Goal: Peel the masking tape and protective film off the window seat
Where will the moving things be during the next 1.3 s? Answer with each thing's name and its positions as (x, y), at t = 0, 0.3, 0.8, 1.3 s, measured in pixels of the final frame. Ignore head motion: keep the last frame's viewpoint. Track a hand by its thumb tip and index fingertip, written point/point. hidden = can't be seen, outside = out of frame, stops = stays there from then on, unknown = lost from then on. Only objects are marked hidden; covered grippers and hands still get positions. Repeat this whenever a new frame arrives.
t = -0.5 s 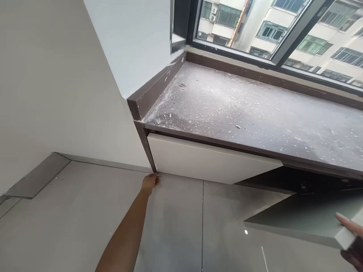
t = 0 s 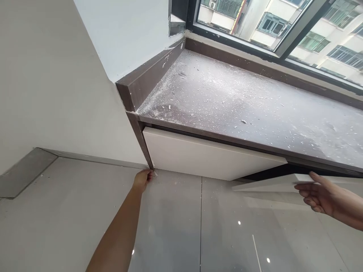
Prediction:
white cabinet door: hidden hidden (291, 177) (305, 179)
small scrap of yellowish masking tape: hidden hidden (153, 173) (177, 197)
left hand: (152, 171)/(152, 171) (152, 171)/(152, 171) (152, 174)/(151, 176) (177, 200)/(179, 203)

